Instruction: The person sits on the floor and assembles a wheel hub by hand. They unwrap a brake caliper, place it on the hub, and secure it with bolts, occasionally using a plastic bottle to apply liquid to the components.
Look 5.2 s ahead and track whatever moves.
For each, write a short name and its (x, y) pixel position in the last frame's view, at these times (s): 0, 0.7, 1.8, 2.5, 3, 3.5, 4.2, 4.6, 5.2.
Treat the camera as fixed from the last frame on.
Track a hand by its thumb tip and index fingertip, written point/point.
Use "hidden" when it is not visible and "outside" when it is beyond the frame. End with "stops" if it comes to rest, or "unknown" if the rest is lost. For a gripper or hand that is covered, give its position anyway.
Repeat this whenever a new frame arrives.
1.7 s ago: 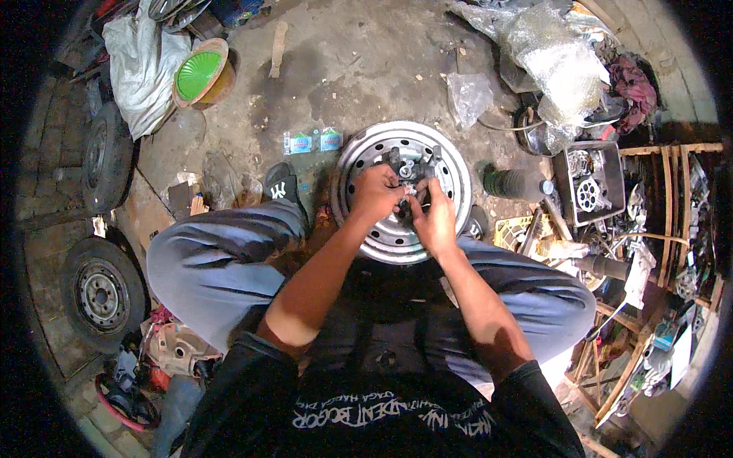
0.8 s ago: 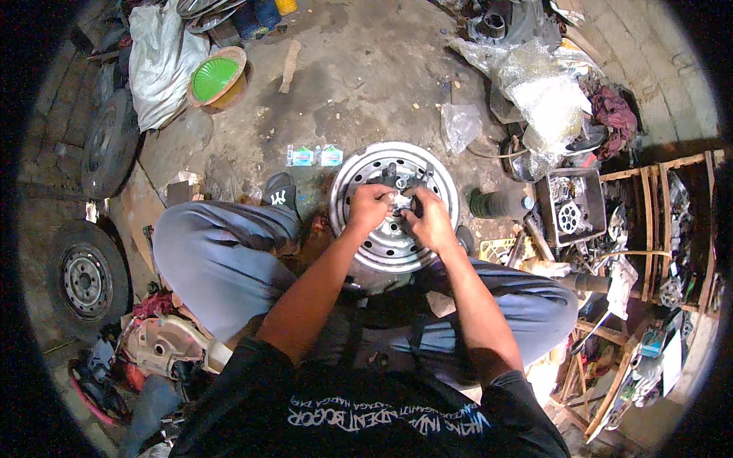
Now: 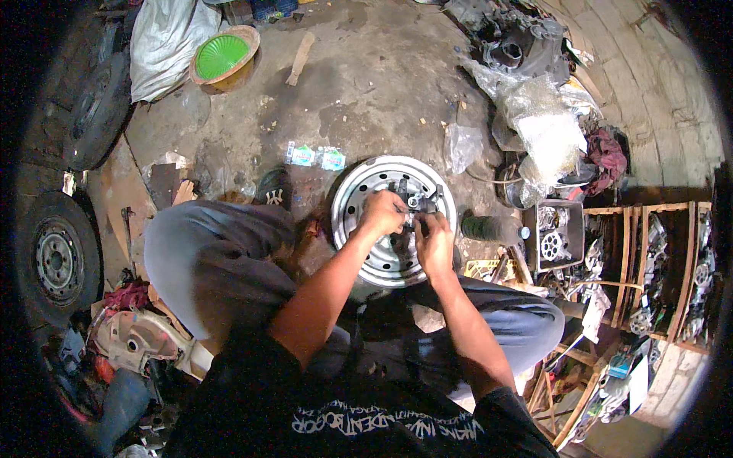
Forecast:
right hand: (420, 224)/(420, 218) (419, 244)/(416, 223) (417, 239)/(414, 220) (415, 224)/(418, 210) (412, 233)/(412, 218) (409, 238)/(409, 216) (431, 221)/(441, 208) (425, 223)/(430, 212) (418, 226)/(419, 211)

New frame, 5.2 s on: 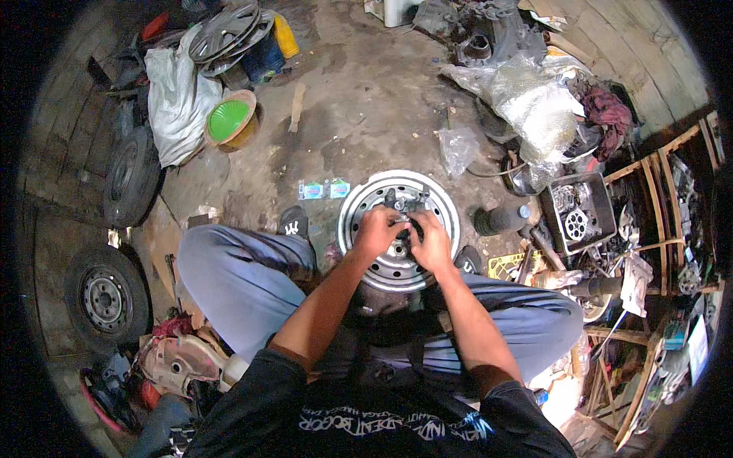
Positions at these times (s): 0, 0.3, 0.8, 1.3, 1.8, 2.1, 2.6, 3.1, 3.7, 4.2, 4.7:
dark metal compressor-like car part: (403, 211) (401, 211) (401, 212) (398, 214) (398, 227) (398, 232) stops
left hand: (402, 223)/(397, 216) (400, 222)/(397, 218) (399, 224)/(398, 218) (395, 239)/(398, 225) (397, 262)/(402, 251) (390, 268)/(402, 253) (400, 262)/(404, 248) (401, 254)/(399, 251) (404, 252)/(402, 252) (404, 259)/(397, 257) (403, 258)/(397, 256)
right hand: (414, 230)/(413, 216) (414, 232)/(412, 218) (411, 231)/(411, 218) (411, 235)/(412, 218) (415, 248)/(408, 233) (423, 236)/(420, 229) (427, 231)/(425, 225) (413, 259)/(412, 249) (413, 254)/(420, 254) stops

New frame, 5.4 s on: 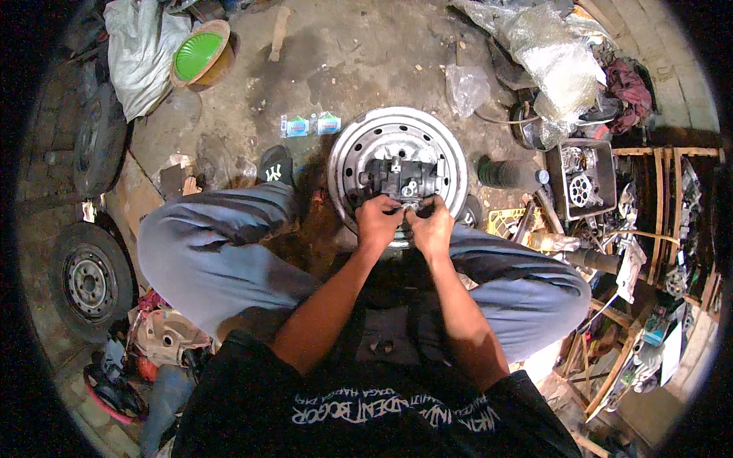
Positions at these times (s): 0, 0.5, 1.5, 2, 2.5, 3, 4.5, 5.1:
dark metal compressor-like car part: (402, 180) (400, 180) (402, 180) (401, 180) (404, 171) (400, 155) stops
left hand: (401, 212)/(394, 206) (403, 207)/(397, 207) (404, 204)/(400, 202) (403, 208)/(397, 201) (400, 188)/(403, 189) (399, 171)/(397, 163) (399, 164)/(400, 157) (400, 171)/(399, 163)
right hand: (409, 209)/(424, 206) (411, 210)/(425, 200) (413, 208)/(426, 206) (410, 208)/(424, 208) (427, 192)/(423, 191) (416, 183)/(422, 166) (411, 189)/(412, 164) (416, 189)/(410, 166)

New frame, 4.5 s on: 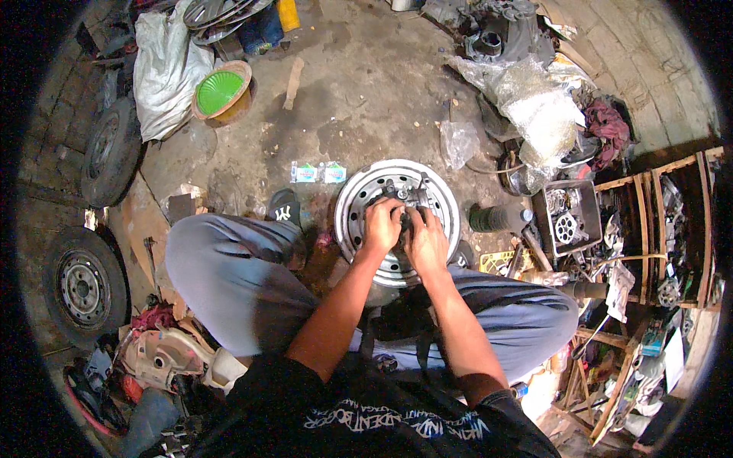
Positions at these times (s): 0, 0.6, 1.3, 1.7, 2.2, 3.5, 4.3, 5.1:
left hand: (400, 209)/(401, 204) (401, 215)/(400, 208) (406, 214)/(404, 208) (406, 210)/(405, 205) (400, 204)/(394, 198) (403, 213)/(402, 199) (401, 201)/(396, 195) (390, 196)/(395, 191)
right hand: (410, 231)/(411, 209) (415, 232)/(409, 211) (414, 223)/(411, 211) (429, 212)/(430, 205) (456, 212)/(455, 210) (454, 218)/(452, 215) (448, 215)/(446, 214) (434, 201)/(432, 197)

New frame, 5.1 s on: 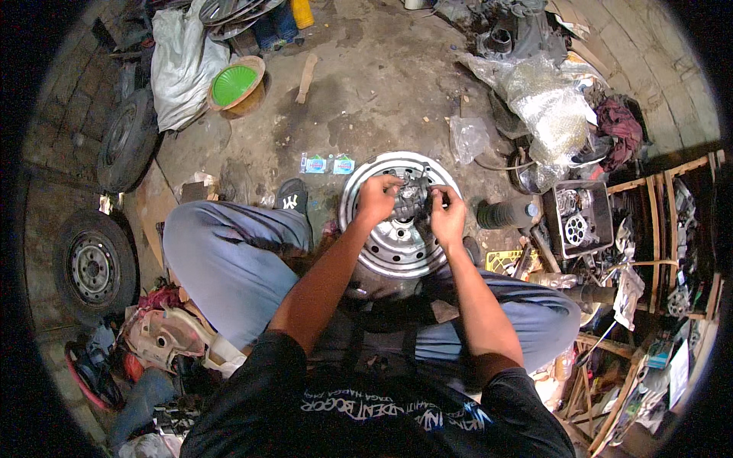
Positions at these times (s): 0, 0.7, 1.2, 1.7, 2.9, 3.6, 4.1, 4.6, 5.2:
small clear plastic bag: (468, 139) (468, 139) (468, 139) (468, 139) (461, 139) (492, 113) (475, 104) (448, 75) (469, 92)
left hand: (395, 187)/(400, 182) (397, 189)/(399, 183) (404, 190)/(402, 185) (406, 191)/(402, 185) (433, 149)/(427, 140) (474, 104)/(474, 86) (462, 114)/(469, 111) (447, 71)/(442, 77) (480, 77)/(465, 86)
right hand: (437, 193)/(436, 189) (421, 206)/(418, 187) (433, 203)/(433, 184) (433, 204)/(432, 188) (462, 162)/(463, 163) (527, 91)/(514, 94) (506, 77)/(496, 68) (475, 75)/(461, 71) (490, 74)/(485, 83)

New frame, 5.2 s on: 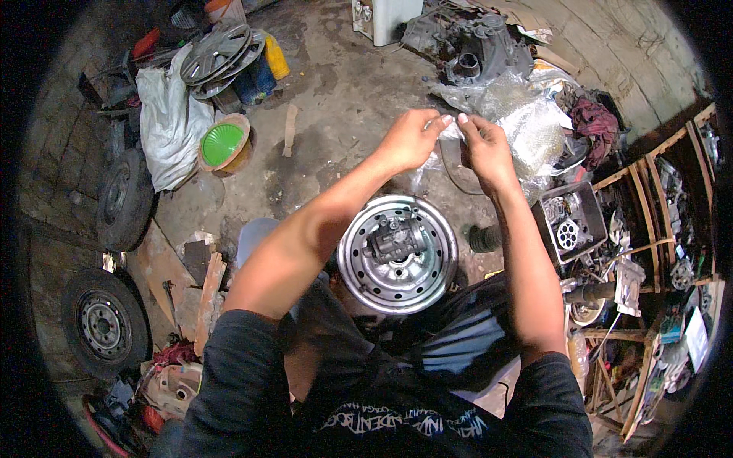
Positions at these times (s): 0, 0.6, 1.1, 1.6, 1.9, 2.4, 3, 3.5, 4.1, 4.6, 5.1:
small clear plastic bag: (442, 137) (447, 119) (442, 133) (438, 133) (434, 149) (435, 196) (401, 222) (395, 224) (397, 224) (399, 225) (406, 211)
left hand: (450, 121)/(439, 130) (438, 116)/(436, 116) (439, 125)/(438, 134) (431, 133)/(427, 128) (438, 147)/(432, 140) (373, 203)/(370, 205) (398, 234)/(395, 226) (399, 236)/(394, 227) (397, 234)/(393, 226) (397, 234)/(394, 227) (383, 210)/(386, 206)
right hand: (460, 116)/(457, 124) (464, 123)/(457, 116) (460, 114)/(455, 129) (455, 123)/(448, 128) (445, 121)/(448, 130) (427, 156)/(424, 148) (408, 223)/(404, 218) (409, 227)/(402, 221) (410, 225)/(406, 216) (415, 219)/(407, 214) (413, 208)/(414, 198)

